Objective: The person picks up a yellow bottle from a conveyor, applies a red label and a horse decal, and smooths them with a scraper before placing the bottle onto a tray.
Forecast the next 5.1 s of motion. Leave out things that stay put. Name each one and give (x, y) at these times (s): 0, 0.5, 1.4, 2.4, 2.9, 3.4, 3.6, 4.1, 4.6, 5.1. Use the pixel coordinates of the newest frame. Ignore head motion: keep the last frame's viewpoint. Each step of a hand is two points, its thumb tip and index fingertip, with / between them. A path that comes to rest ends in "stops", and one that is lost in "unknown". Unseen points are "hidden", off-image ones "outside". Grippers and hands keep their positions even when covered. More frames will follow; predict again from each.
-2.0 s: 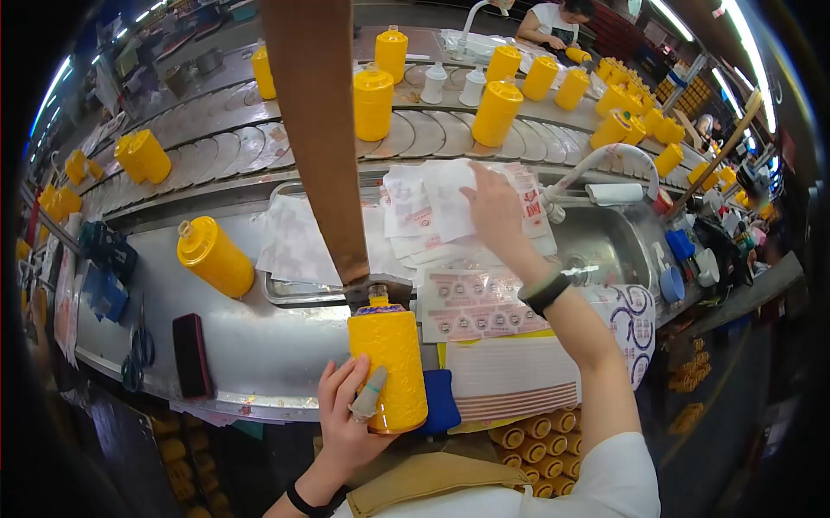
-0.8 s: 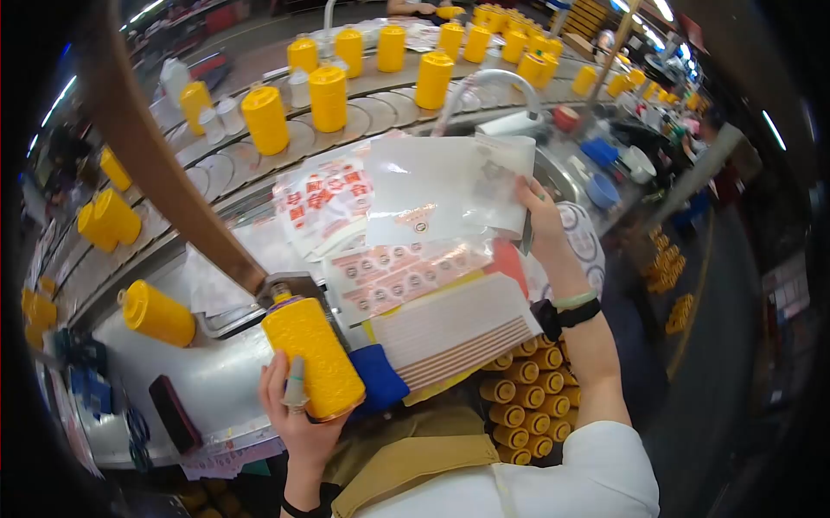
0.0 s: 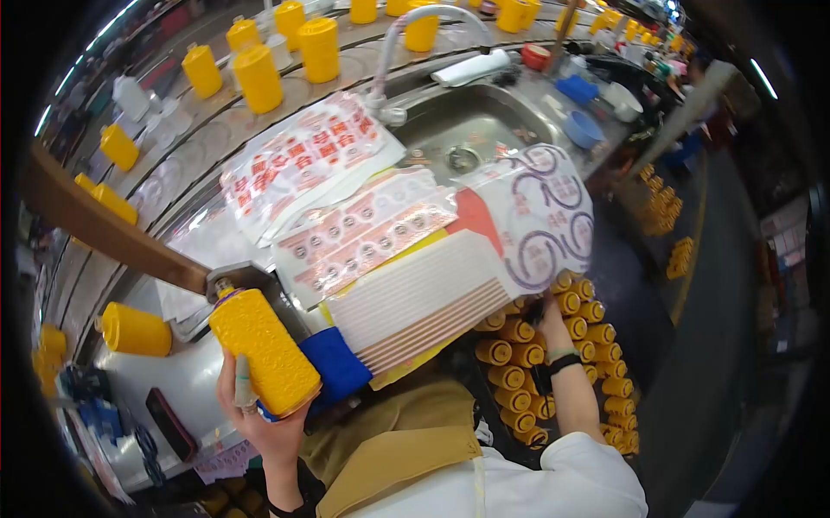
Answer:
yellow bottle with blue patterned shoulder: (265, 350) (262, 348) (261, 347) (255, 353) (239, 357) stops
red Chinese-character label decal: hidden hidden (497, 149) (242, 324) (239, 363) (249, 358) stops
black scraper with green edge: hidden hidden hidden (255, 298) (240, 335) (258, 295) (248, 317) (260, 345) (260, 351) (269, 335)
left hand: (311, 388)/(239, 356) (312, 388)/(237, 355) (307, 389)/(243, 357) (309, 394)/(230, 348) (250, 375)/(208, 332) (256, 375)/(218, 332) (249, 366)/(216, 326) (245, 362)/(211, 321) (246, 362)/(213, 322) (220, 338)/(212, 302)
right hand: (549, 279)/(539, 287) (568, 178)/(569, 174) (494, 136)/(499, 134) (256, 340)/(233, 312) (234, 364)/(215, 343) (249, 309)/(237, 270) (244, 309)/(248, 299) (252, 333)/(246, 314) (250, 333)/(247, 318) (261, 310)/(255, 297)

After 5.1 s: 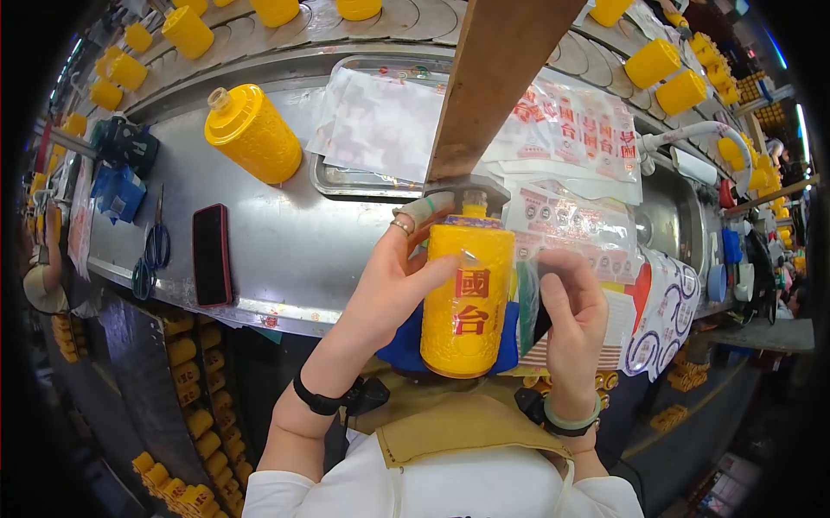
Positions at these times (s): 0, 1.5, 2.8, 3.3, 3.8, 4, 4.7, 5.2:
black scraper with green edge: (532, 306) (534, 240) (538, 242) (532, 241) (532, 276) stops
left hand: (458, 262)/(449, 202) (486, 319)/(444, 229) (468, 298)/(431, 223) (466, 276)/(434, 219) stops
right hand: (544, 278)/(540, 256) (484, 246)/(495, 215) (500, 242)/(501, 215) (481, 245)/(496, 221) (488, 280)/(503, 228) stops

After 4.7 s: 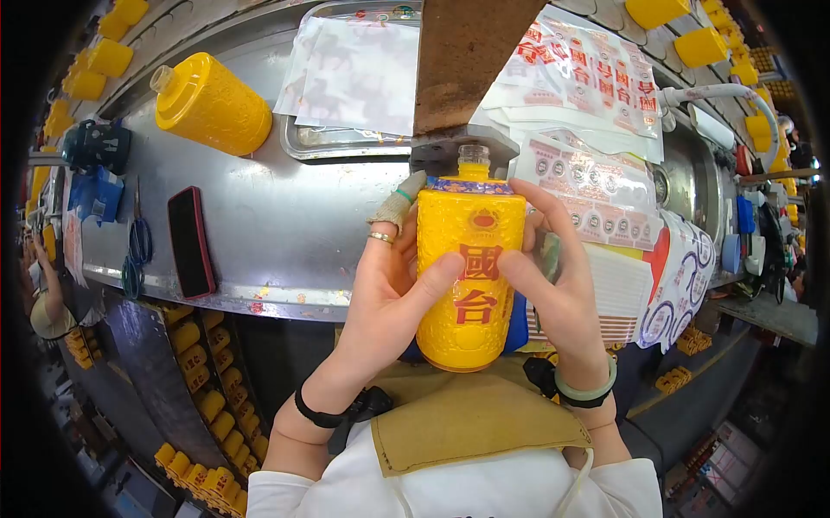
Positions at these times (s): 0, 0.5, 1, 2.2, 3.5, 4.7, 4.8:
black scraper with green edge: (550, 255) (549, 256) (548, 256) (548, 255) (549, 225) (565, 204) (564, 214)
left hand: (456, 255)/(426, 183) (461, 260)/(426, 183) (474, 276)/(431, 186) (464, 255)/(425, 179) (482, 280)/(438, 204) (475, 306)/(425, 206) (479, 310)/(427, 207)
right hand: (495, 259)/(512, 190) (493, 261)/(511, 191) (493, 259)/(512, 189) (491, 259)/(512, 192) (486, 232)/(504, 189) (582, 196)/(567, 156) (581, 208)/(567, 166)

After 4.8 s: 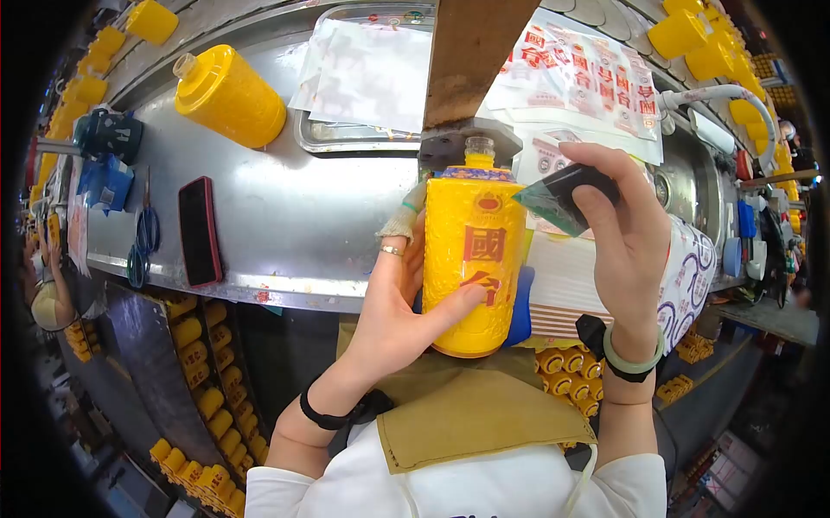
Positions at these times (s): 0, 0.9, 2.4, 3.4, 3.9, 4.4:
black scraper with green edge: (564, 198) (548, 270) (562, 223) (551, 206) (552, 203) (531, 148)
left hand: (485, 291)/(435, 195) (466, 284)/(435, 198) (454, 235)/(432, 173) (478, 194)/(456, 152) (470, 189)/(459, 151) (388, 181)/(429, 160)
right hand: (580, 193)/(566, 153) (491, 285)/(523, 203) (564, 227)/(573, 187) (501, 202)/(525, 191) (506, 201)/(524, 184) (529, 181)/(484, 100)

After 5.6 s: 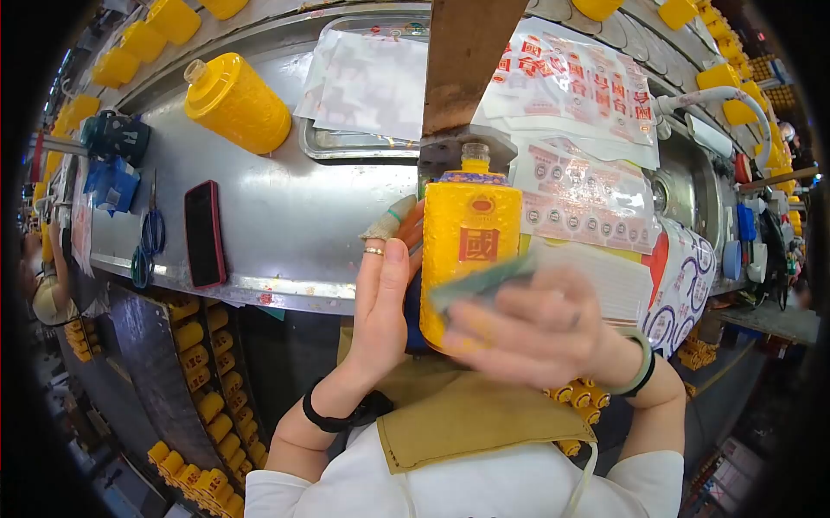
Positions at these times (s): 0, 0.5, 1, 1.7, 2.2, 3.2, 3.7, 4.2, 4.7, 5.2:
red Chinese-character label decal: (477, 255) (478, 257) (477, 257) (477, 257) (475, 258) (461, 259) (461, 260) (459, 266) (466, 260) (476, 258)
black scraper with green edge: (482, 287) (541, 280) (534, 278) (534, 278) (423, 393) (537, 285) (528, 278) (520, 302) (525, 271) (503, 208)
left hand: (390, 240)/(412, 199) (457, 280)/(435, 210) (468, 287)/(450, 237) (463, 286)/(451, 237) (364, 252)/(403, 209) (498, 370)/(500, 310) (483, 350)/(497, 289) (480, 357)/(490, 298) (481, 350)/(497, 280) (495, 335)/(442, 234)
right hand: (483, 343)/(460, 332) (495, 289)/(513, 253) (487, 285)/(516, 256) (488, 283)/(517, 248) (471, 401)/(446, 393) (558, 281)/(562, 263) (552, 284)/(552, 272) (547, 307)/(542, 296) (550, 275)/(547, 264) (529, 210)/(520, 186)

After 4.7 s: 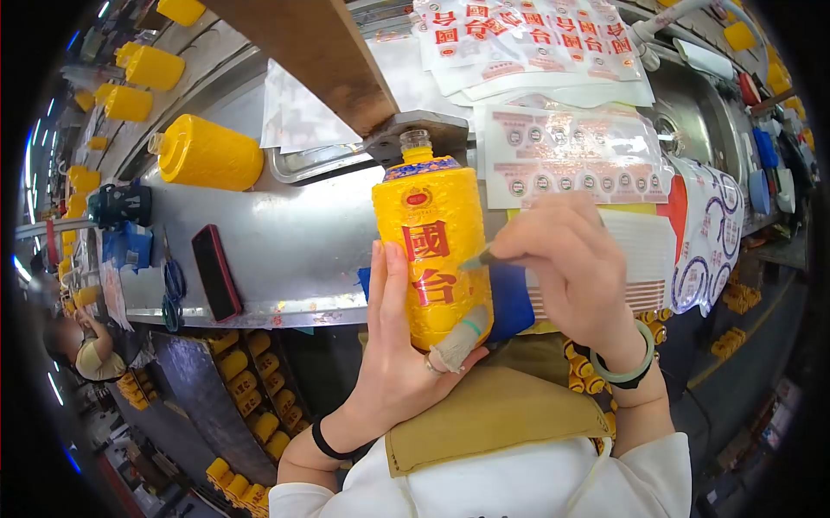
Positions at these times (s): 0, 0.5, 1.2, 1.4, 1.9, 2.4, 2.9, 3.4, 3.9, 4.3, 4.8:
yellow bottle with blue patterned shoulder: (432, 254) (427, 261) (416, 255) (417, 255) (416, 259) (415, 258) (417, 252) (414, 251) (416, 252) (398, 260) (393, 265)
red Chinese-character label decal: (428, 255) (430, 254) (422, 253) (424, 254) (423, 254) (422, 252) (425, 251) (423, 252) (425, 252) (406, 255) (404, 265)
black scraper with green edge: (482, 259) (423, 199) (541, 189) (504, 209) (506, 222) (508, 221) (512, 218) (509, 222) (512, 226) (456, 166) (390, 187)
left hand: (472, 345)/(452, 275) (478, 330)/(390, 235) (469, 317)/(415, 231) (463, 311)/(404, 235) (409, 235)/(394, 184) (402, 245)/(383, 192) (461, 315)/(442, 239) (456, 321)/(436, 251) (462, 331)/(445, 268) (399, 318)/(375, 239) (249, 337)/(298, 232)
right hand: (519, 257)/(505, 247) (458, 192)/(430, 170) (480, 202)/(489, 143) (446, 222)/(459, 161) (441, 243)/(462, 166) (444, 244)/(462, 165) (474, 212)/(465, 166) (480, 197)/(463, 160) (475, 210)/(465, 169) (478, 176)/(450, 115) (429, 234)/(379, 231)

